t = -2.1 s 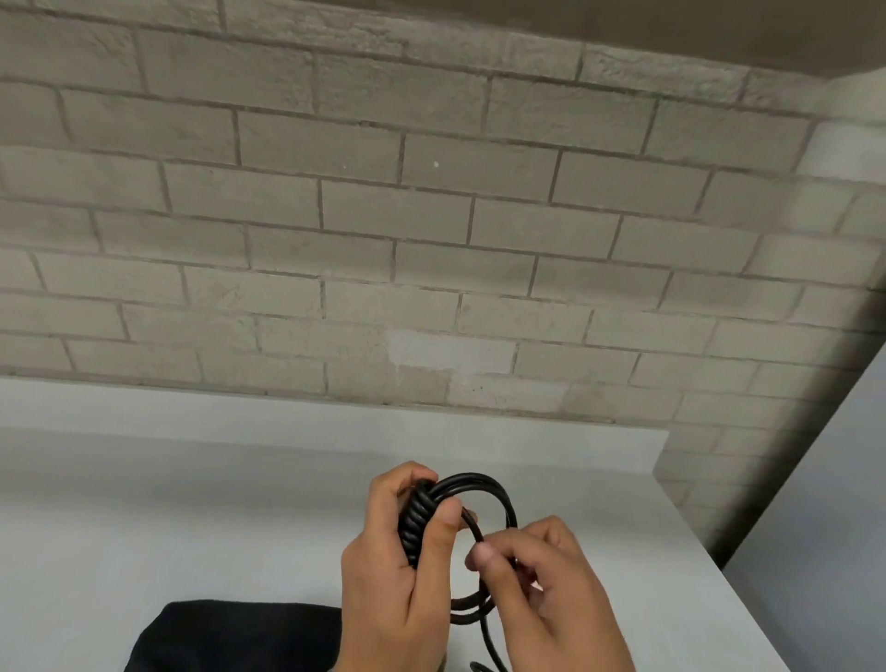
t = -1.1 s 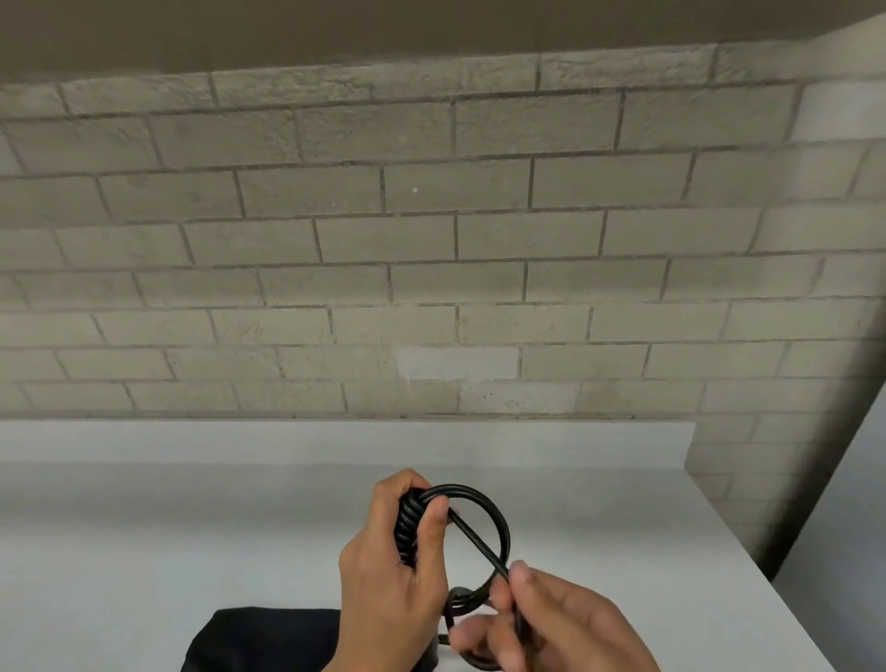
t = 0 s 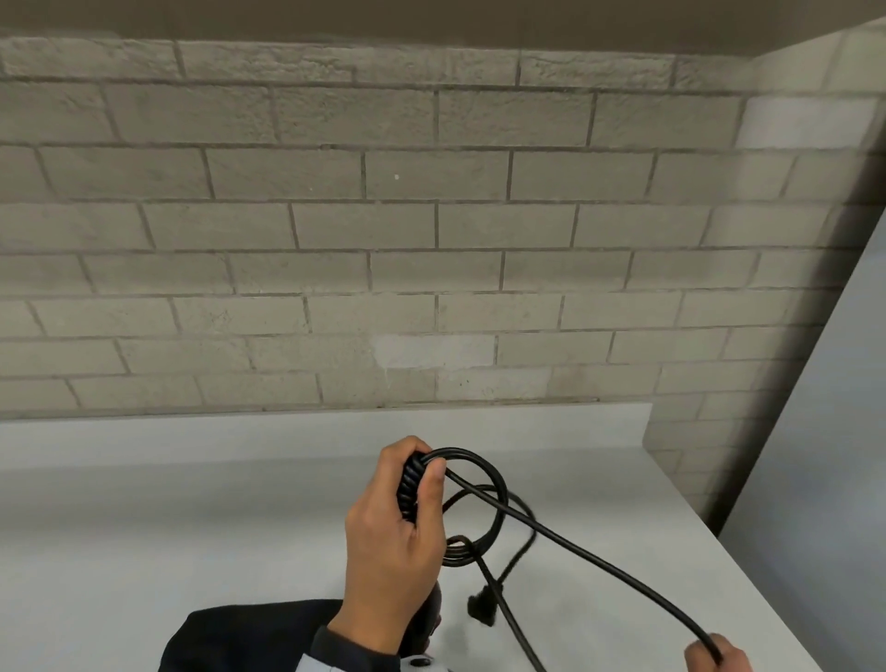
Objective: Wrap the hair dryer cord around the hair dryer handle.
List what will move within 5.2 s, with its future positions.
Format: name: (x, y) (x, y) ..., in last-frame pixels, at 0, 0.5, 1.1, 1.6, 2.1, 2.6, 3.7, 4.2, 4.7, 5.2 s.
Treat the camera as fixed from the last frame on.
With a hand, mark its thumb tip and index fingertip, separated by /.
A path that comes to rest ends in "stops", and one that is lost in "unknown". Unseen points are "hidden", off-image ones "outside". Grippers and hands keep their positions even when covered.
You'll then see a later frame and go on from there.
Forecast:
black hair dryer with coiled cord: hidden hidden (426, 561) (419, 576) (444, 582) (451, 603) (436, 597) (440, 588) (442, 584) (436, 593)

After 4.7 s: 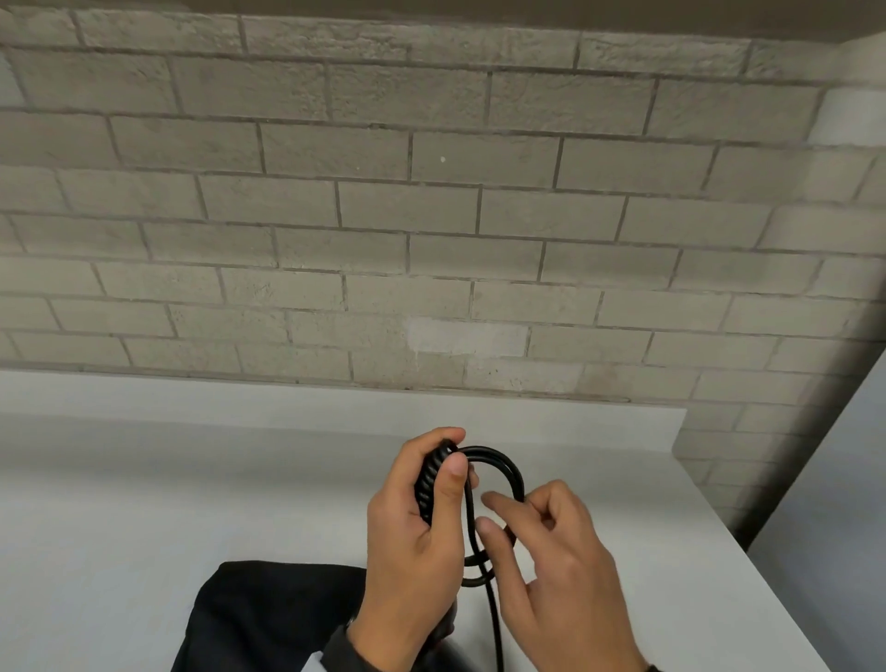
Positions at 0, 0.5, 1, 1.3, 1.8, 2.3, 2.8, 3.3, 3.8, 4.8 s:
black hair dryer with coiled cord: (468, 558) (462, 565) (459, 558) (471, 566) (460, 549) (448, 550) (417, 536) (424, 544) (450, 552) (438, 557)
left hand: (464, 461)/(472, 441) (463, 467)/(469, 452) (464, 459)/(460, 441) (474, 459)/(470, 443) (449, 453)/(450, 439) (439, 446)/(436, 429) (401, 427)/(404, 413) (430, 435)/(426, 423) (455, 448)/(454, 434) (423, 454)/(438, 440)
right hand: (481, 526)/(475, 501) (489, 500)/(484, 543) (514, 498)/(501, 524) (539, 490)/(525, 544) (475, 584)/(493, 570) (577, 582)/(560, 614) outside/(609, 643) (686, 633)/(739, 667) (560, 593)/(572, 561) (659, 627)/(699, 645)

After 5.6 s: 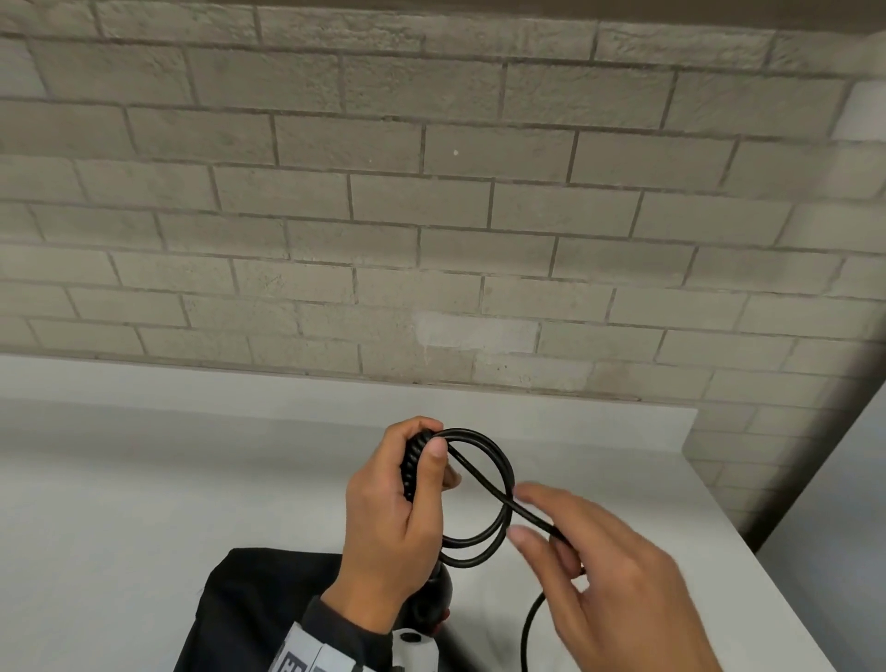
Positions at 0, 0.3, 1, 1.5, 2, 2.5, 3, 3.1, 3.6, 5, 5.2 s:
black hair dryer with coiled cord: (447, 551) (453, 557) (474, 572) (465, 575) (465, 562) (463, 559) (466, 555) (468, 554) (463, 548) (476, 552) (473, 551)
left hand: (435, 448)/(446, 432) (447, 450)/(456, 417) (497, 481)/(480, 454) (473, 489)/(472, 456) (470, 477)/(480, 437) (488, 481)/(477, 453) (478, 467)/(471, 439) (478, 468)/(467, 439) (467, 458)/(448, 413) (487, 469)/(485, 438) (478, 466)/(477, 437)
right hand: (514, 543)/(502, 511) (503, 443)/(488, 445) (463, 411)/(451, 422) (497, 449)/(468, 433) (488, 490)/(483, 484) (475, 479)/(468, 479) (485, 475)/(503, 464) (488, 474)/(488, 475) (466, 485)/(462, 504) (548, 495)/(555, 524) (539, 550)/(544, 535)

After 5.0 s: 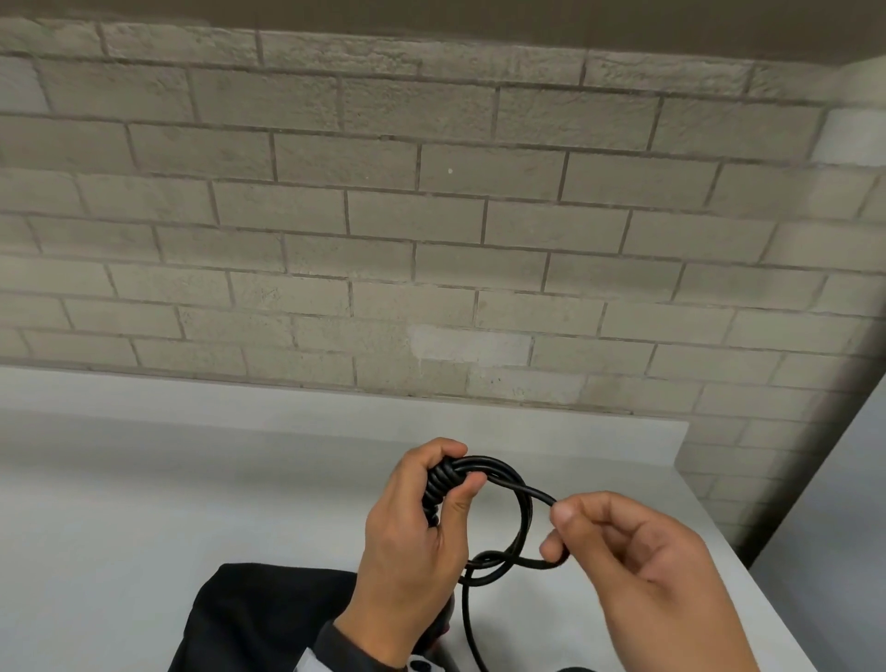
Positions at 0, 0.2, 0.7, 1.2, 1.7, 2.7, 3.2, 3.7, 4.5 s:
black hair dryer with coiled cord: (467, 565) (463, 564) (432, 549) (418, 548) (414, 552) (433, 569) (419, 564) (433, 566) (453, 579)
left hand: (478, 482)/(476, 452) (469, 479)/(468, 450) (438, 452)/(430, 437) (413, 448)/(408, 428) (408, 451)/(402, 433) (435, 471)/(433, 451) (416, 464)/(412, 445) (431, 464)/(428, 445) (455, 476)/(460, 439)
right hand: (537, 509)/(544, 538) (527, 563)/(534, 548) (548, 608)/(562, 619) (624, 627)/(631, 637) (637, 619)/(663, 649) (593, 524)/(548, 519) (678, 555)/(615, 541) (640, 614)/(639, 553) (503, 504)/(488, 502)

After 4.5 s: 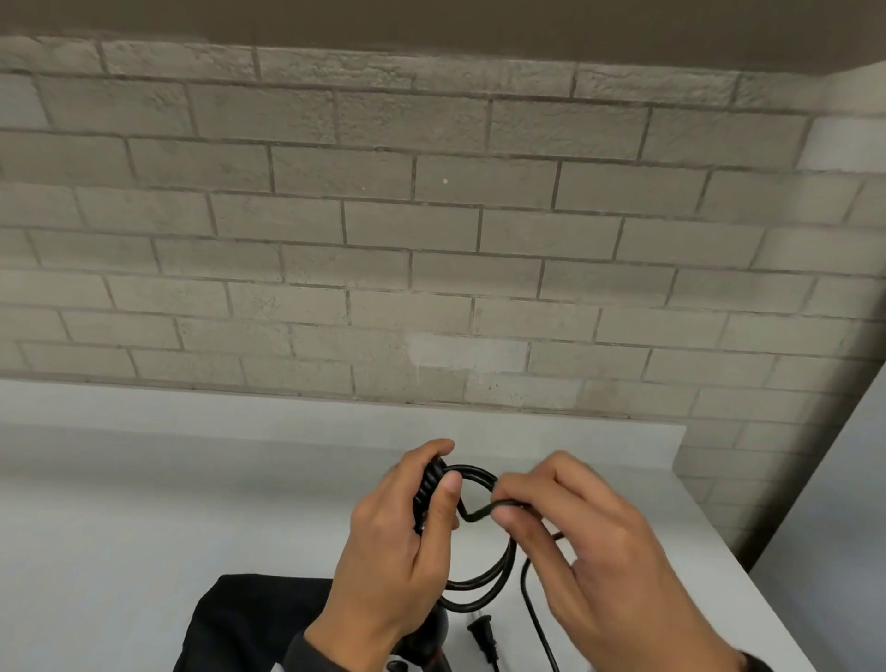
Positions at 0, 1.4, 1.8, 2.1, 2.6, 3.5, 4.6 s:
black hair dryer with coiled cord: (451, 585) (449, 602) (442, 593) (439, 586) (443, 575) (435, 569) (408, 566)
left hand: (453, 482)/(458, 446) (457, 507)/(461, 485) (448, 489)/(459, 445) (455, 491)/(473, 473) (448, 475)/(456, 459) (433, 467)/(428, 451) (409, 458)/(408, 446)
right hand: (500, 509)/(485, 507) (477, 468)/(471, 489) (473, 560)/(474, 553) (476, 540)/(473, 531) (468, 515)/(472, 504) (473, 574)/(481, 569) outside

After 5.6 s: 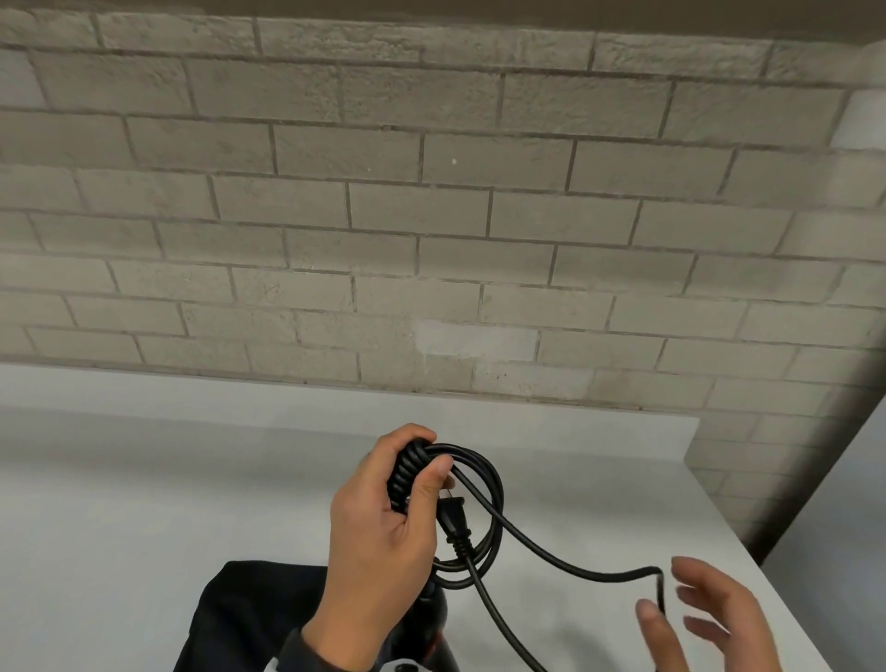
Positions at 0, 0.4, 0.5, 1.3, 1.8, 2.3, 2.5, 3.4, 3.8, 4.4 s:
black hair dryer with coiled cord: (436, 571) (427, 568) (424, 566) (446, 570) (445, 587) (453, 579) (452, 581) (446, 585) (444, 579) (447, 575)
left hand: (448, 463)/(442, 445) (434, 465)/(431, 443) (430, 467)/(429, 445) (459, 467)/(450, 446) (467, 485)/(468, 442) (504, 530)/(478, 466) (496, 521)/(479, 477) (457, 485)/(462, 457) (478, 508)/(474, 478) (479, 492)/(465, 466)
right hand: (635, 589)/(650, 577) outside/(467, 647) (575, 621)/(530, 611) (509, 602)/(493, 556) (513, 463)/(497, 467) (453, 425)/(444, 436) (461, 423)/(450, 432) (471, 558)/(472, 526) (471, 548)/(468, 507) (466, 517)/(453, 560)

